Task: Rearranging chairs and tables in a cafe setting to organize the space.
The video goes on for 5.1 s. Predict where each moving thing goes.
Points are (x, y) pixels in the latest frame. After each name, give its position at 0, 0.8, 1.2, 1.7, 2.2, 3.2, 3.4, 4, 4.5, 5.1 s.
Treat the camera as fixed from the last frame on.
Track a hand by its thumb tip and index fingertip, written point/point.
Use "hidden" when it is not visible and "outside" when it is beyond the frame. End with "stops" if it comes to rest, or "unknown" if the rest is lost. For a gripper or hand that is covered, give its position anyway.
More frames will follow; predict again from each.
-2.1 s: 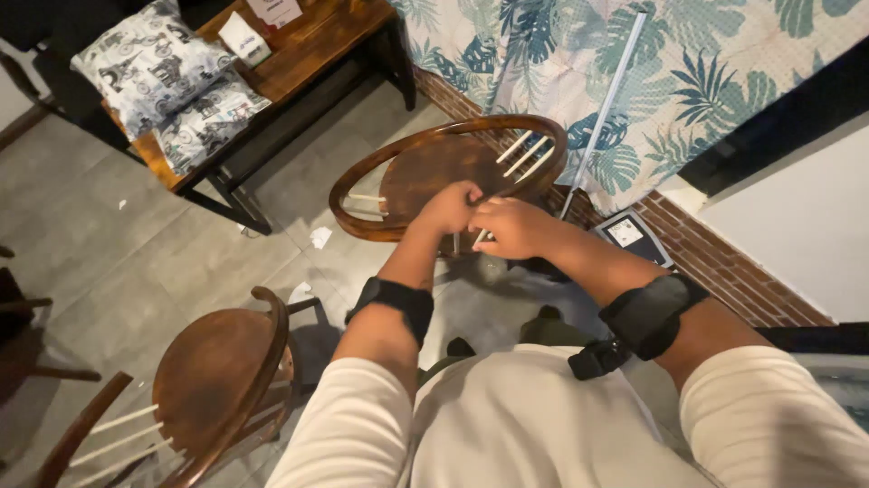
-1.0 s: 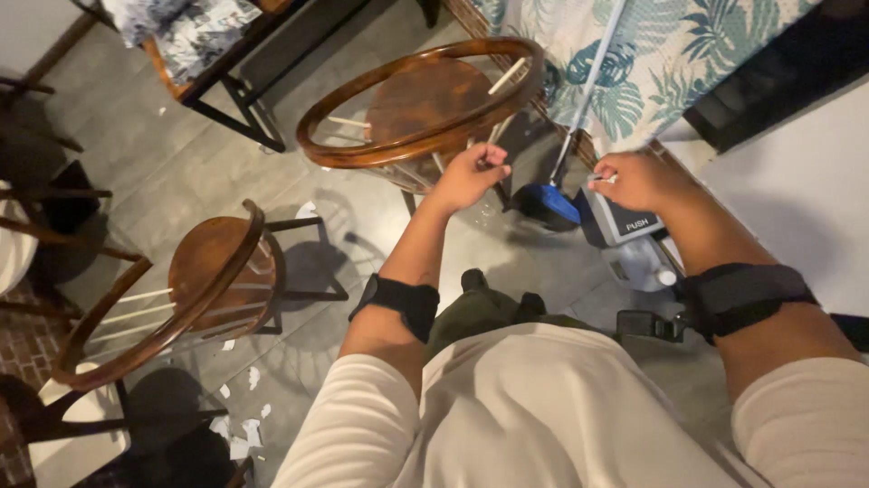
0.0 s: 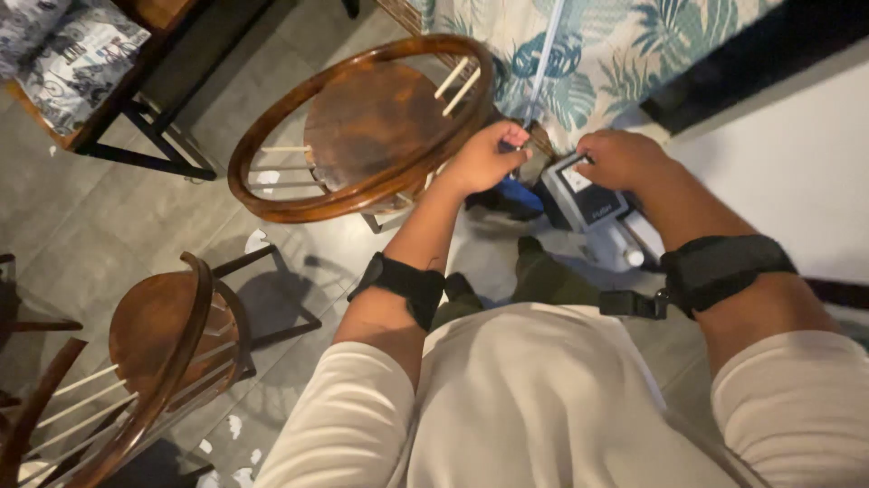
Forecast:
broom with blue head and silver handle: (534, 98) (534, 98) (534, 98) (532, 25) (544, 35) (623, 161) (644, 170) (666, 181) (664, 192) (440, 258)
left hand: (527, 155)/(524, 140) (514, 131)/(510, 123) (516, 135)/(510, 126) (513, 143)/(508, 134) (513, 159)/(507, 150) (533, 198)/(529, 188) (535, 200)/(530, 190) (537, 209)/(531, 200) (522, 217)/(514, 208) (426, 242)/(420, 231)
right hand: (579, 173)/(581, 155) (552, 98)/(567, 66) (539, 60)/(576, 9) (544, 33)/(565, 2) (545, 49)/(550, 45) (619, 158)/(626, 148) (639, 167)/(648, 158) (687, 155)/(695, 155) (705, 150)/(705, 161) (604, 175)/(619, 162)

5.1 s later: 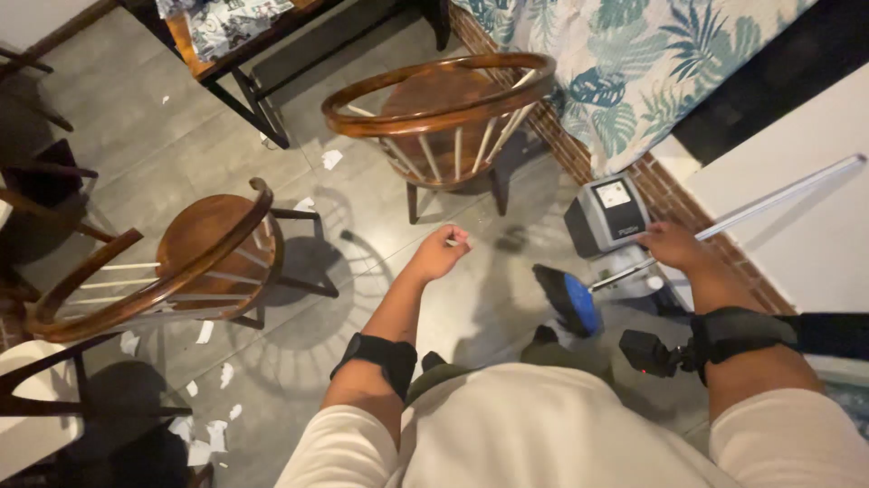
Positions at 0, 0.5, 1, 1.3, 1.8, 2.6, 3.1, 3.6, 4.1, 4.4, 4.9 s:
wooden spindle chair with oval top rail: (440, 115) (440, 115) (440, 115) (440, 115) (440, 115) (440, 115) (440, 115) (440, 115) (440, 115) (440, 115) (413, 131)
left hand: (469, 249)/(465, 239) (356, 236)/(353, 227) (254, 253)/(252, 247) (199, 267)/(195, 262) (178, 249)/(174, 244) (281, 177)/(285, 169) (279, 168)/(283, 160) (296, 163)/(293, 157) (308, 163)/(304, 158) (300, 142)/(291, 150) (323, 146)/(295, 136)
right hand: (637, 235)/(651, 229) (509, 201)/(520, 187) (376, 183)/(384, 168) (321, 183)/(325, 168) (303, 156)/(309, 144) (437, 115)/(449, 108) (519, 145)/(533, 138) (538, 137)/(547, 129) (545, 138)/(552, 132) (542, 132)/(558, 133) (511, 115)/(530, 115)

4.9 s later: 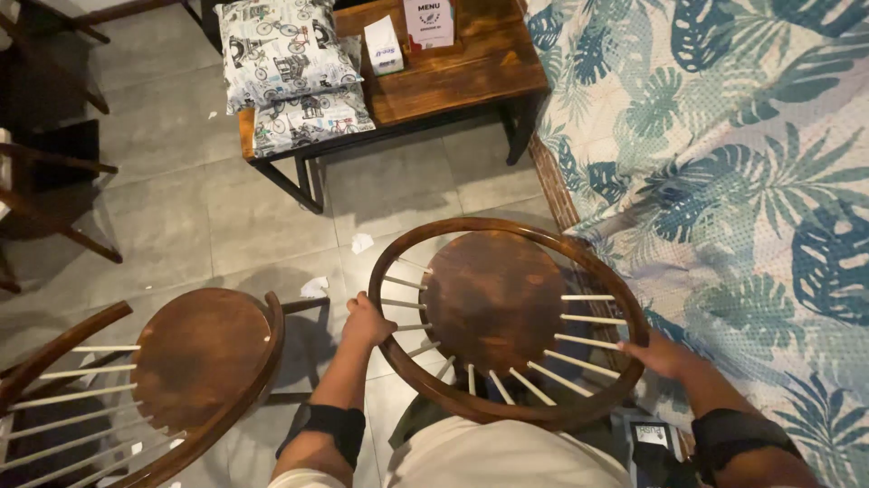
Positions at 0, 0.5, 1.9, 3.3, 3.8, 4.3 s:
wooden spindle chair with oval top rail: (496, 305) (492, 303) (477, 303) (482, 301) (481, 292) (485, 290)
left hand: (396, 328)/(364, 298) (385, 341)/(358, 333) (384, 366)/(364, 369) (384, 341)/(341, 335) (384, 332)/(335, 325) (385, 332)/(337, 324)
right hand: (619, 343)/(634, 334) (614, 351)/(622, 345) (599, 277)/(608, 275) (606, 283)/(620, 273) stops

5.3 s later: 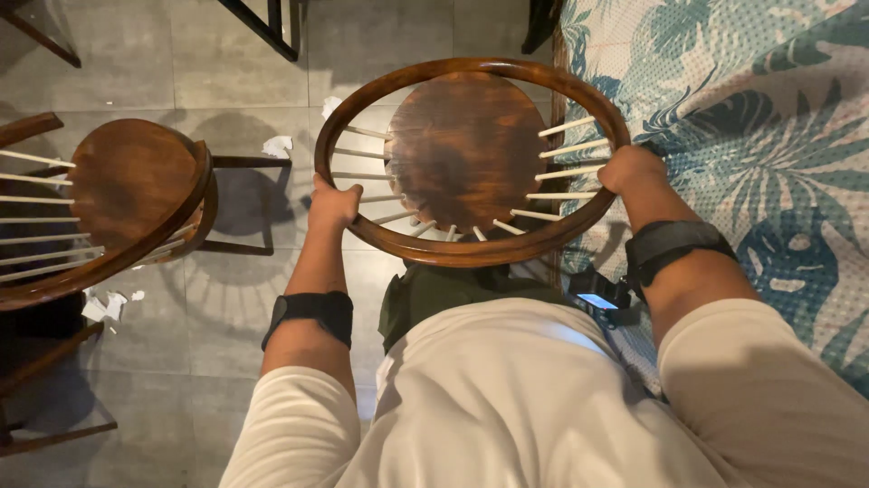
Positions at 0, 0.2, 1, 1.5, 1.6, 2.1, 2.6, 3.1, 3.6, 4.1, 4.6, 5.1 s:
right hand: (604, 173)/(620, 166) (604, 171)/(619, 166) (608, 172)/(626, 167) (608, 171)/(625, 166) (608, 170)/(625, 165) (608, 169)/(624, 164) (609, 167)/(627, 162) (609, 166)/(627, 161) (611, 160)/(630, 158) (590, 186)/(613, 177) stops

